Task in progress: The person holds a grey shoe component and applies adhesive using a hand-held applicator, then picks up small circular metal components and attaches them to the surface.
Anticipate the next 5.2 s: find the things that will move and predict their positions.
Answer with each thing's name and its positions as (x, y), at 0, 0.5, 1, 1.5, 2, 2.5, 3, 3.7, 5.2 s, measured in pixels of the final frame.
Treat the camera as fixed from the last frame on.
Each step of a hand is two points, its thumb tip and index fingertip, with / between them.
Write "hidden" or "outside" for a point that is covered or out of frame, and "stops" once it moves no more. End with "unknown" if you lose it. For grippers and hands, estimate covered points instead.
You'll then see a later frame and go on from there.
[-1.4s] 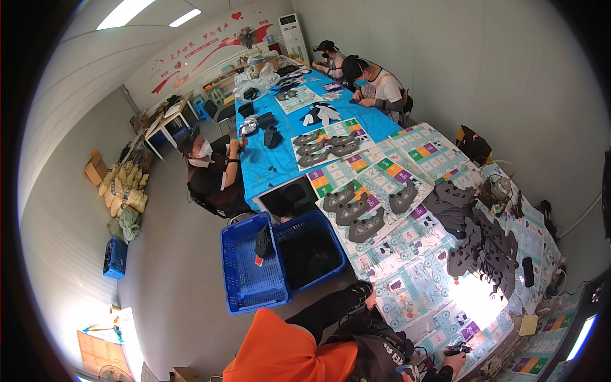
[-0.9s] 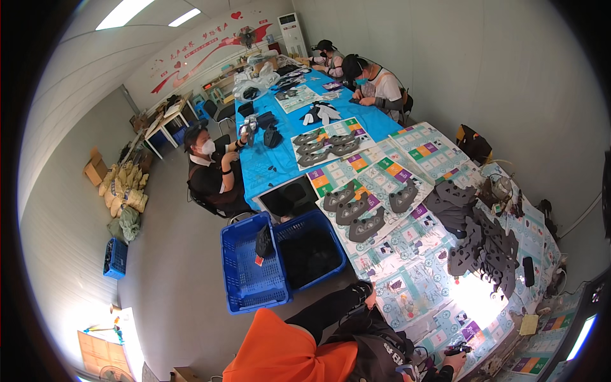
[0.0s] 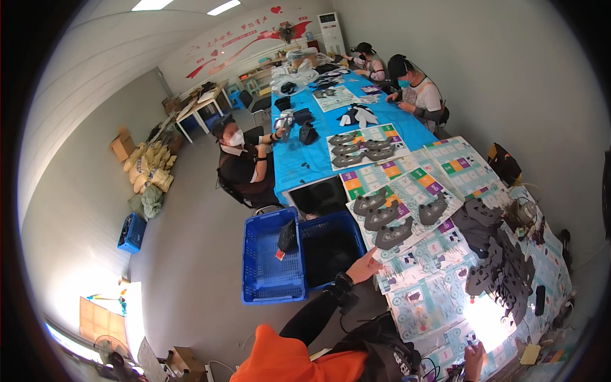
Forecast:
left hand: (381, 264)/(377, 248) (396, 292)/(404, 287) (374, 318)/(387, 302) (378, 324)/(378, 320) (383, 317)/(381, 312) (384, 318)/(382, 312) (396, 315)/(405, 311) (388, 314)/(387, 310) (388, 302)/(396, 291)
right hand: (466, 351)/(473, 342) (477, 340)/(431, 333) (451, 342)/(454, 347) (442, 354)/(443, 361) (447, 337)/(449, 342) (446, 344)/(448, 351) (461, 380)/(468, 377) (455, 370)/(456, 367) (454, 374)/(457, 373)

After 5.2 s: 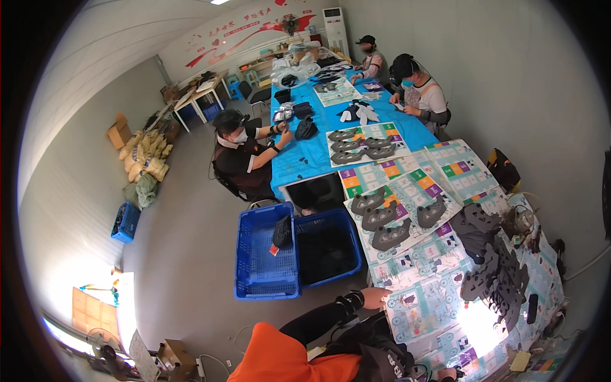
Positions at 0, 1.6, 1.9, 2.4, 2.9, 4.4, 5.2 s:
left hand: (384, 304)/(393, 293) (396, 321)/(433, 359) outside/(461, 357) (430, 323)/(451, 301) (393, 312)/(400, 298) (370, 313)/(381, 299) (383, 308)/(387, 300)
right hand: (446, 377)/(449, 376) (438, 364)/(439, 366) (434, 366)/(435, 367) (438, 364)/(439, 366) (443, 365)/(442, 367) (473, 338)/(472, 337) (509, 334)/(510, 336)

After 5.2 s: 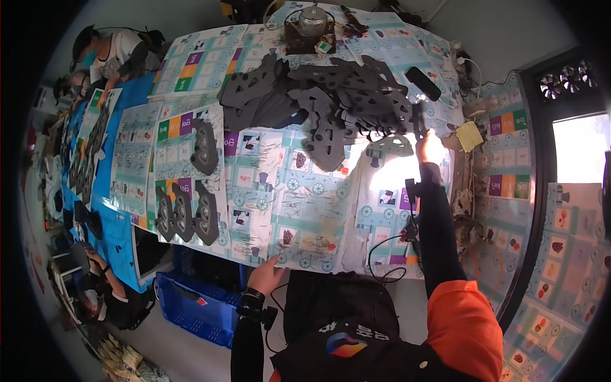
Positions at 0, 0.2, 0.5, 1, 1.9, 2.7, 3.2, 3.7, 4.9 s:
grey perforated shoe component: (418, 120) (380, 165) (327, 229) (310, 236) (328, 223) (328, 219) (330, 217) (330, 218) (325, 225)
black adhesive spray gun: (409, 230) (409, 230) (409, 230) (409, 230) (418, 224) (417, 215) (418, 213) (417, 214) (409, 246)
left hand: (280, 271)/(274, 258) (284, 256)/(280, 244) (300, 241)/(299, 229) (302, 251)/(304, 244) (304, 235)/(298, 231) (314, 228)/(307, 221) (315, 222)/(307, 217) (315, 222)/(308, 217) (278, 355)/(264, 367)
right hand: (420, 137)/(423, 135) (391, 180)/(392, 168) (345, 238)/(341, 227) (327, 236)/(330, 230) (407, 240)/(411, 227) (418, 230)/(424, 211) (418, 230)/(424, 212) (417, 231)/(423, 212) (330, 307)/(283, 316)

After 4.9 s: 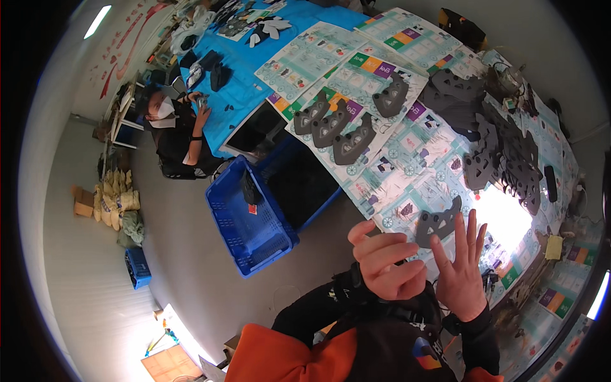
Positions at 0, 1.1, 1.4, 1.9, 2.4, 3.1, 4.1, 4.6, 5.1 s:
black adhesive spray gun: (490, 279) (490, 279) (490, 279) (490, 279) (490, 279) (490, 279) (468, 256) (442, 238) (443, 236)
left hand: (424, 261)/(411, 261) (427, 252)/(447, 224) (423, 254)/(445, 226) (404, 219)/(461, 245) (404, 196)/(453, 209) (392, 231)/(388, 223) (420, 221)/(420, 210) stops
right hand: (451, 265)/(430, 240) (464, 358)/(439, 290) (455, 362)/(441, 275) unknown

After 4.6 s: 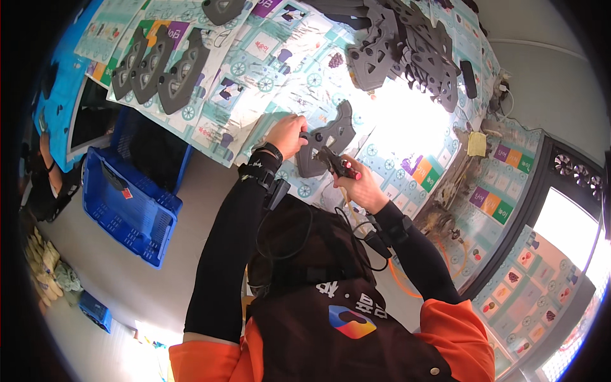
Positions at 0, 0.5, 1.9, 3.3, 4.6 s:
black adhesive spray gun: (337, 164) (337, 160) (331, 169) (351, 162) (368, 145)
right hand: (337, 182)/(335, 164) (336, 175)/(336, 156) (336, 186)/(333, 169) (350, 178)/(350, 168) (364, 162)/(364, 154)

